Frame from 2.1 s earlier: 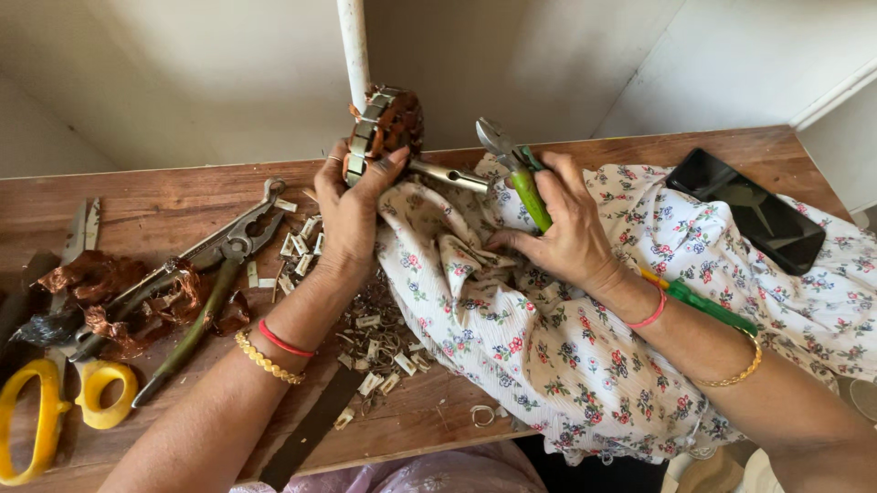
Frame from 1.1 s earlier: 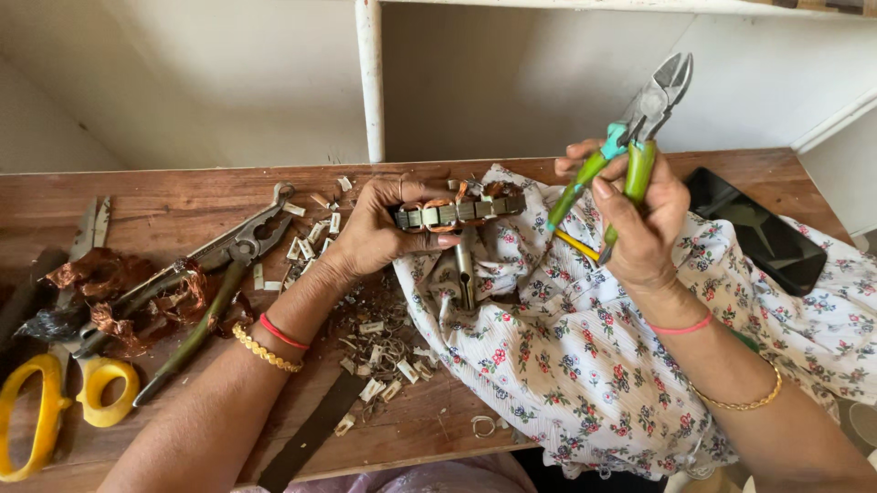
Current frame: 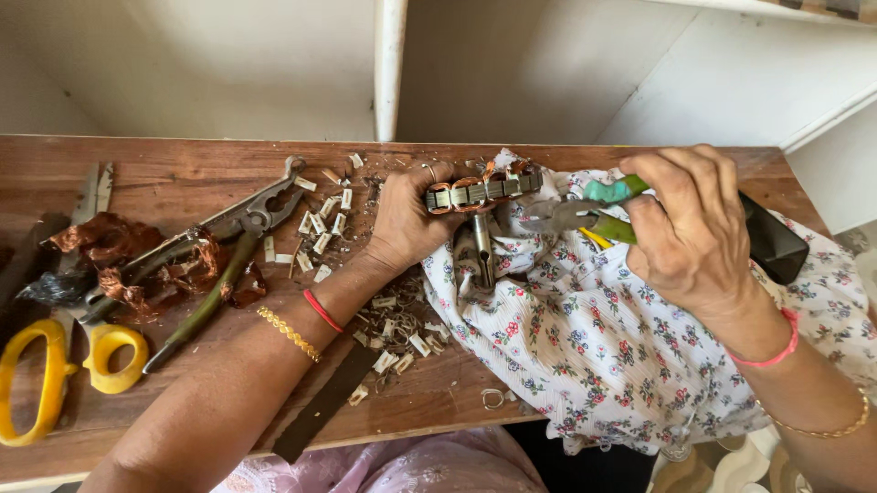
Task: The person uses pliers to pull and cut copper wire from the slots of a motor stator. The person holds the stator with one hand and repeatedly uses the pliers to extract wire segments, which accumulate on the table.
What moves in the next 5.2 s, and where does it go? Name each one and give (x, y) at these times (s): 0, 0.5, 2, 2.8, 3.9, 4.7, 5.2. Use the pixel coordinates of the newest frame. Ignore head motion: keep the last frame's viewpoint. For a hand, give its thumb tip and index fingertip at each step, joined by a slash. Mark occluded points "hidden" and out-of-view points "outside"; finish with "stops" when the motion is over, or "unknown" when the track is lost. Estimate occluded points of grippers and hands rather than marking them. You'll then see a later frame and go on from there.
green-handled cutting pliers: (592, 211) (597, 214) (587, 205) (590, 191) (582, 188) (580, 179) (573, 191)
left hand: (479, 209)/(469, 184) (474, 211)/(473, 181) (477, 209)/(475, 182) (468, 207)/(471, 173) (473, 208)/(474, 181) (443, 207)/(473, 170) (462, 211)/(469, 162)
right hand: (636, 212)/(643, 202) (641, 220)/(644, 201) (646, 211)/(674, 184) (655, 198)/(666, 172) (647, 211)/(667, 192) (638, 177)/(639, 149) (622, 206)/(624, 177)

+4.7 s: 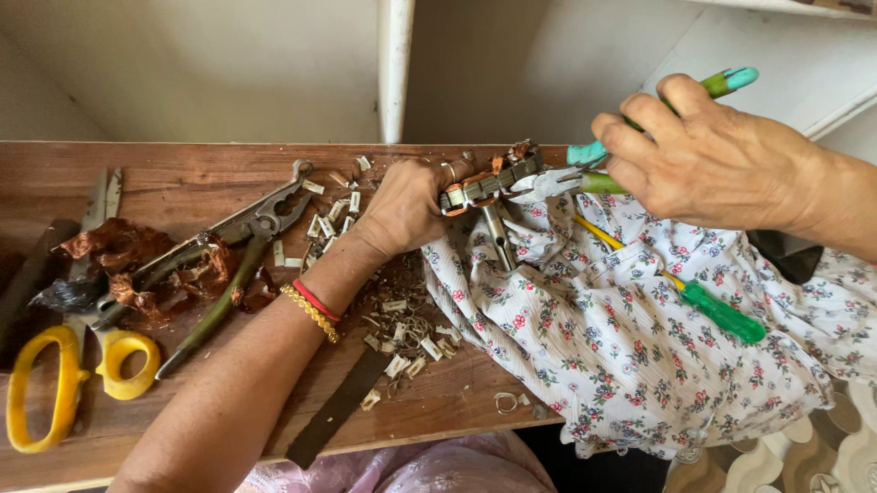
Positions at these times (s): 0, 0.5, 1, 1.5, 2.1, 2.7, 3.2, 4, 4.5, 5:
green-handled cutting pliers: (585, 174) (579, 186) (587, 201) (573, 196) (582, 180) (569, 179) (601, 186) (576, 179) (588, 171) (585, 167)
left hand: (448, 206)/(478, 168) (467, 209)/(474, 160) (478, 206)/(469, 166) (473, 211)/(468, 163) (473, 216)/(468, 171) (469, 209)/(461, 156) (457, 198)/(462, 147) (465, 194)/(460, 150) (455, 189)/(446, 166) (457, 188)/(444, 163)
right hand: (644, 171)/(645, 143) (629, 200)/(630, 171) (657, 233)/(661, 199) (647, 227)/(656, 199) (661, 193)/(652, 175) (624, 183)/(644, 168) (658, 211)/(664, 170) (624, 196)/(638, 153) (678, 190)/(647, 173) (684, 191)/(656, 171)

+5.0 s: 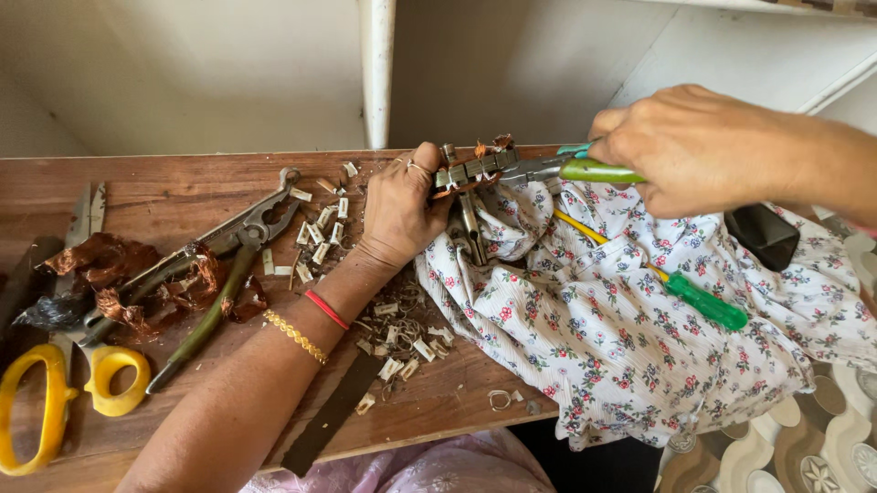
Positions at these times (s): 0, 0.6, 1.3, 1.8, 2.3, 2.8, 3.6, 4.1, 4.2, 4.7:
green-handled cutting pliers: (570, 167) (573, 169) (571, 176) (564, 160) (555, 206) (539, 230) (546, 170) (549, 173) (548, 183) (537, 185)
right hand: (665, 187)/(639, 169) (617, 193)/(611, 141) (620, 194)/(639, 179) (649, 170)/(614, 158) (618, 249)/(611, 243) (578, 281)/(564, 270) (619, 192)/(563, 178) (595, 207)/(561, 165) (590, 224)/(551, 176) (557, 203)/(558, 167)

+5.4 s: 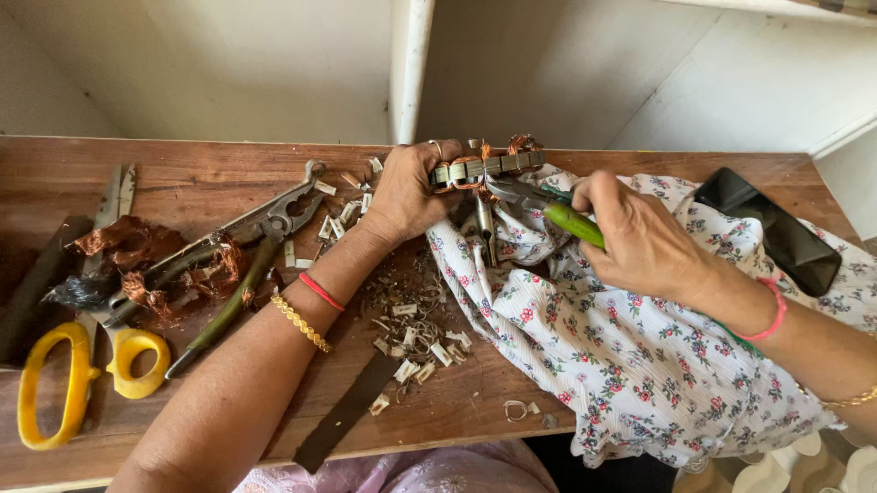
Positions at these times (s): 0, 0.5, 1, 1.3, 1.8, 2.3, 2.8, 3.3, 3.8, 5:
motor stator with shaft: (486, 167) (502, 172) (535, 175) (533, 174) (523, 175) (518, 175) (482, 164) (520, 159) stops
green-handled cutting pliers: (551, 210) (583, 179) (602, 209) (595, 214) (589, 211) (538, 269) (583, 191) (550, 206) (551, 212) (608, 148)
small copper wire bundle: (488, 193) (510, 197) (536, 207) (534, 207) (529, 207) (531, 189) (533, 165) (506, 175) (498, 188) hidden
left hand: (471, 191)/(461, 169) (477, 182)/(481, 164) (496, 189)/(502, 160) (489, 191)/(506, 163) (494, 184)/(492, 164) (510, 198)/(502, 168) (478, 221)/(496, 141) (506, 217)/(499, 168) (505, 209)/(487, 193) (201, 219)/(145, 218)
right hand: (587, 226)/(592, 199) (671, 208)/(636, 188) (643, 259)/(629, 239) (628, 252)/(631, 206) (630, 239)/(615, 203) (560, 246)/(565, 235) (589, 186)/(619, 156) (562, 220)/(593, 169) (574, 221)/(594, 209) (612, 187)/(624, 157)

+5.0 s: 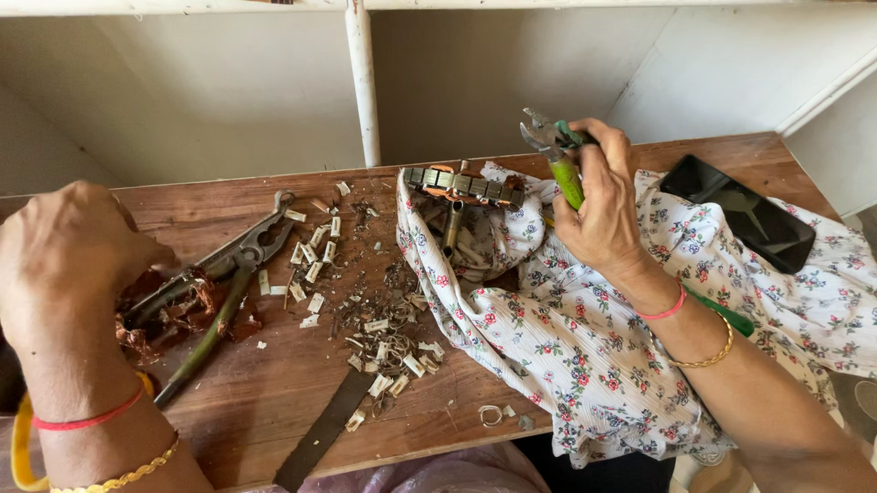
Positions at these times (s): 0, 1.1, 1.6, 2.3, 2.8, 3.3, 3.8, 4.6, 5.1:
motor stator with shaft: (462, 186) (477, 190) (431, 186) (431, 183) (433, 184) (437, 179) stops
green-handled cutting pliers: (556, 152) (553, 157) (533, 183) (538, 205) (529, 216) (531, 211) (534, 209) (532, 160) (538, 197)
left hand: (175, 261)/(121, 267) (466, 211)/(446, 169) (439, 200)/(405, 184) (443, 195)/(403, 182) (436, 198)/(430, 139) (434, 192)/(420, 162) (430, 196)/(423, 170) stops
right hand: (566, 189)/(572, 160) (560, 194)/(566, 158) (547, 206)/(553, 176) (558, 227)/(568, 188) (547, 254)/(567, 217) (550, 258)/(572, 212) (571, 268)/(591, 219) (606, 170)/(622, 156) (593, 252)/(602, 198)

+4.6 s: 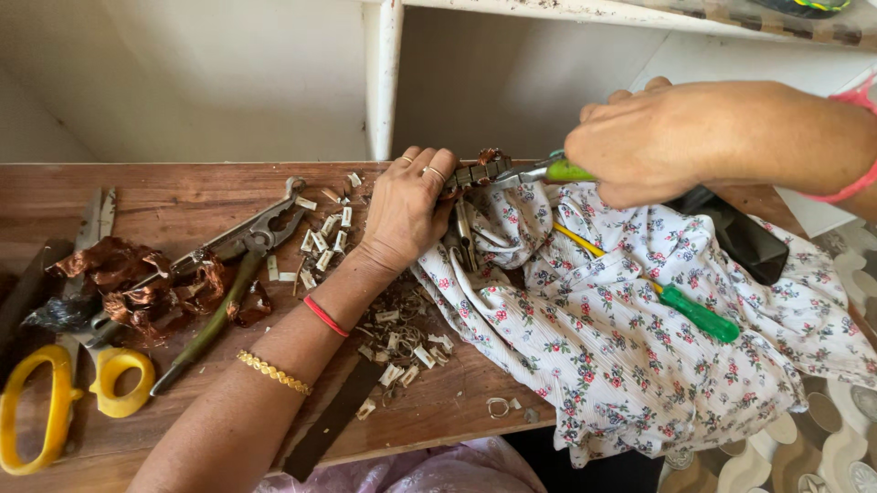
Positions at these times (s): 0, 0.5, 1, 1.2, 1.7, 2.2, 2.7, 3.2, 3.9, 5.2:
green-handled cutting pliers: (552, 168) (555, 203) (550, 196) (548, 179) (545, 148) (587, 181) (564, 182) (554, 186) (555, 166) (566, 176)
right hand: (623, 183)/(637, 171) (604, 259)/(615, 209) (617, 236)/(614, 214) (610, 196)/(624, 178) (580, 129)/(574, 100) (629, 184)/(636, 172) (602, 180)/(609, 158) (598, 194)/(609, 166) (639, 177)/(584, 160) (594, 177)/(595, 153)

